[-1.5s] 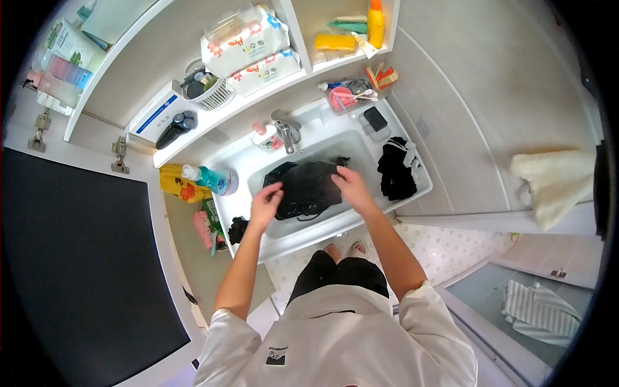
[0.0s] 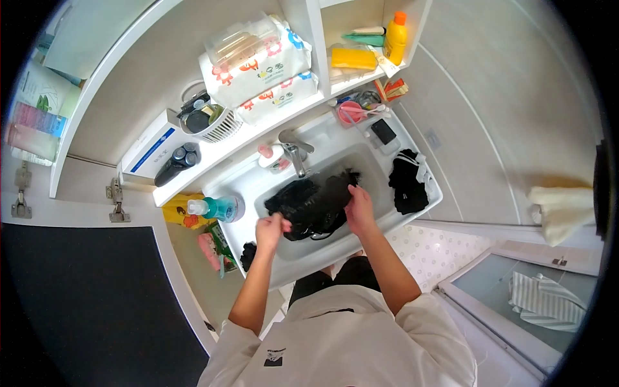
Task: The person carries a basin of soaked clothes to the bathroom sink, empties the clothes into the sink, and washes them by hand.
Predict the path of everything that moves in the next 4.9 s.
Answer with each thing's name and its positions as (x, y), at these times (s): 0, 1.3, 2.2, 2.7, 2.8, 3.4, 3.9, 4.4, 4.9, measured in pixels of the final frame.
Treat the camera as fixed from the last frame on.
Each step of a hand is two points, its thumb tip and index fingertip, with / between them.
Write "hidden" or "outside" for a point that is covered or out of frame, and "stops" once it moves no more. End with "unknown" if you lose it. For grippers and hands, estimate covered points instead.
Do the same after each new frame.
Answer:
black garment: (315, 198) (353, 194) (317, 188) (321, 191) (317, 193) (308, 191) (310, 196) (315, 195) (326, 197)
left hand: (280, 212)/(288, 222) (325, 207)/(327, 195) (265, 171)/(275, 185) (280, 179)/(295, 178) (277, 180)/(289, 179) (321, 218)/(309, 196) (271, 183)/(286, 189) (287, 217)/(282, 221) (314, 196)/(313, 201)
right hand: (350, 186)/(345, 186) (383, 177)/(377, 171) (367, 194)/(362, 169) (336, 198)/(346, 177) (332, 201)/(335, 183) (313, 184)/(310, 182) (324, 209)/(326, 201) (352, 180)/(348, 178) (339, 181)/(344, 181)

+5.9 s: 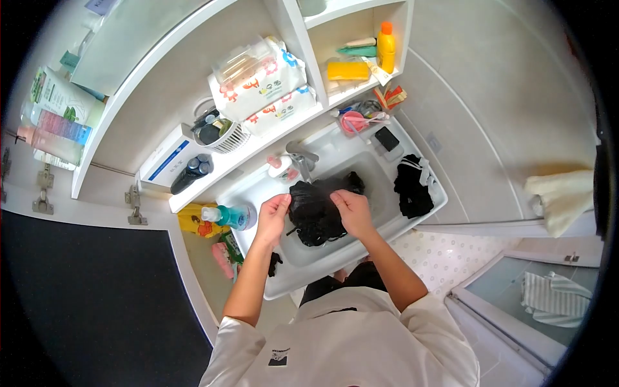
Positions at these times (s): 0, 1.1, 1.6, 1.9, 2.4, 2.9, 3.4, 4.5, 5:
black garment: (317, 201) (312, 201) (310, 198) (308, 201) (304, 183) (334, 175) (331, 199) (330, 198) (321, 194)
left hand: (288, 195)/(297, 198) (304, 208)/(292, 200) (274, 204)/(275, 198) (307, 199)/(304, 187) (269, 177)/(272, 164) (311, 211)/(315, 200) (287, 195)/(290, 191) (286, 198)/(292, 191) (288, 190)/(288, 167)
right hand: (334, 194)/(335, 197) (328, 192)/(323, 185) (343, 182)/(339, 179) (317, 200)/(305, 194) (311, 211)/(305, 200) (356, 177)/(338, 165) (358, 193)/(364, 203) (362, 171)/(361, 182) (322, 219)/(330, 210)

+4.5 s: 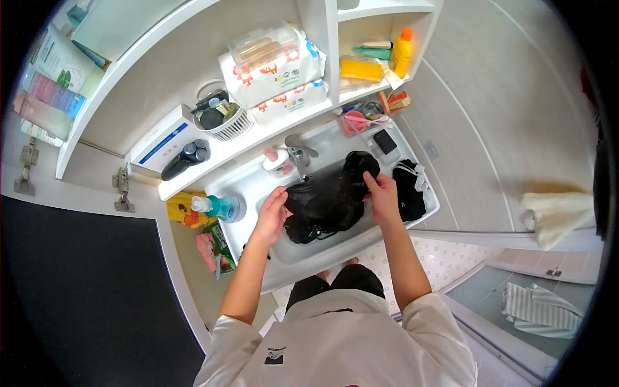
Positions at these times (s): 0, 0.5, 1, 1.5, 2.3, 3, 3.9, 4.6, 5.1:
black garment: (330, 196) (325, 191) (327, 193) (324, 193) (305, 196) (289, 176) (294, 197) (296, 199) (267, 196)
left hand: (285, 193)/(291, 187) (294, 185)/(294, 161) (313, 215)/(308, 201) (307, 196)/(314, 200) (271, 178)/(284, 174) (259, 174)/(256, 153) (271, 215)/(259, 180) (270, 202)/(263, 173) (187, 186)/(199, 166)
right hand: (365, 172)/(363, 182) (322, 217)/(331, 208) (347, 191)/(342, 186) (340, 196)/(341, 181) (311, 219)/(316, 199) (321, 174)/(322, 168) (330, 181)/(331, 180) (319, 224)/(320, 206) (352, 188)/(345, 175)

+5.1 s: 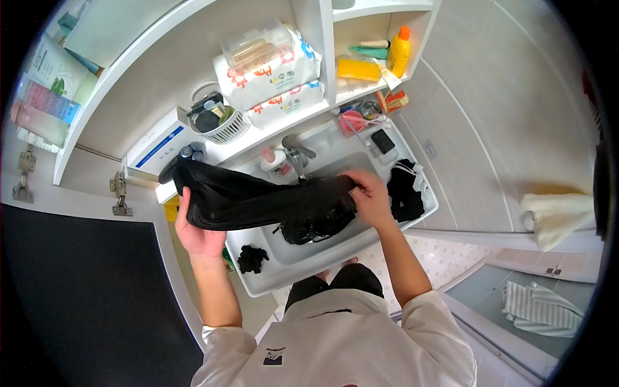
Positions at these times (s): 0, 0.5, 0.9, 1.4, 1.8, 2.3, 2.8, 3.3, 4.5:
black garment: (263, 199) (302, 205) (317, 205) (317, 205) (322, 204) (349, 190) (346, 189) (346, 193) (338, 201)
left hand: (183, 190)/(195, 171) (254, 200)/(255, 190) (295, 206)/(296, 193) (294, 226)/(287, 216) (316, 224)/(304, 205) (342, 181)/(346, 170) (339, 203)/(332, 189) (339, 190)/(335, 184) (306, 196)/(314, 197)
right hand: (350, 190)/(342, 177) (352, 196)/(350, 184) (332, 220)/(329, 194) (331, 229)/(328, 213) (319, 238)/(316, 214) (362, 195)/(371, 175) (350, 195)/(349, 177) (343, 188)/(346, 186) (329, 220)/(332, 205)

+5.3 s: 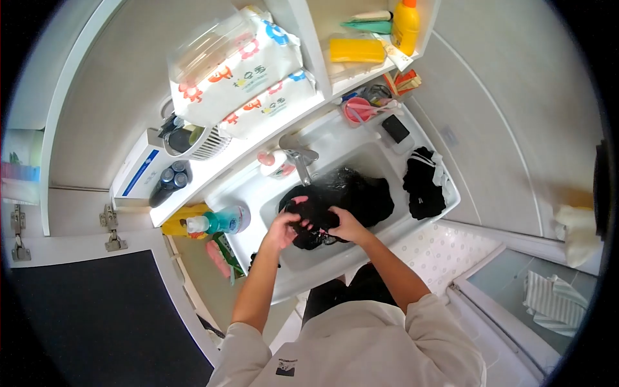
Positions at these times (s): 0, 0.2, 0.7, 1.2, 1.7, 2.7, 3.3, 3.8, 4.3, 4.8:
black garment: (343, 203) (342, 203) (347, 201) (346, 201) (338, 204) (336, 209) (335, 221) (339, 219) (348, 208) (350, 201)
left hand: (298, 213)/(305, 201) (304, 198)/(306, 207) (324, 188)/(323, 197) (313, 189)/(313, 193) (311, 221)/(324, 219) (324, 221)/(313, 200) (328, 193)/(324, 197) (337, 200)/(329, 201) (335, 215)/(333, 200) (346, 224)/(347, 205)
right hand: (326, 230)/(325, 215) (330, 204)/(325, 211) (337, 203)/(335, 211) (331, 208)/(333, 222) (306, 240)/(311, 234) (361, 189)/(339, 188) (350, 203)/(348, 203) (348, 195)/(341, 201) (356, 205)/(374, 206) (352, 191)/(364, 176)

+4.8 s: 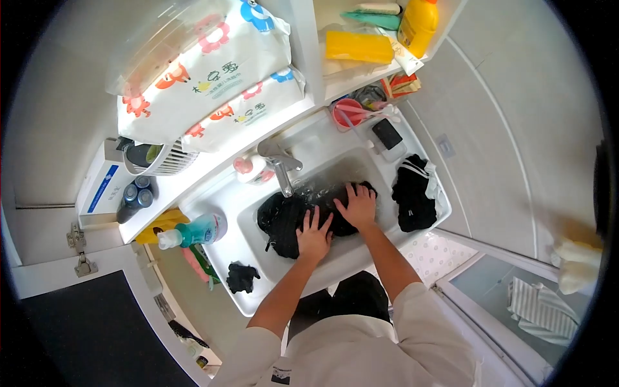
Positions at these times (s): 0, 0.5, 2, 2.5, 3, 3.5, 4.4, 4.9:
black garment: (335, 211) (332, 215) (325, 228) (315, 238) (333, 244) (315, 273) (314, 228) (310, 267)
left hand: (330, 235)/(331, 215) (334, 236)/(322, 217) (289, 238)/(294, 221) (278, 226)/(281, 214) (246, 215)/(254, 207) (309, 263)/(303, 225) (304, 283)/(286, 282) (317, 279)/(301, 253)
right hand: (338, 200)/(350, 183) (349, 199)/(342, 202) (353, 234)/(353, 211) (366, 222)/(363, 211) (416, 210)/(407, 213) (340, 243)/(334, 244) (338, 221)/(345, 212) (309, 237)/(299, 236)

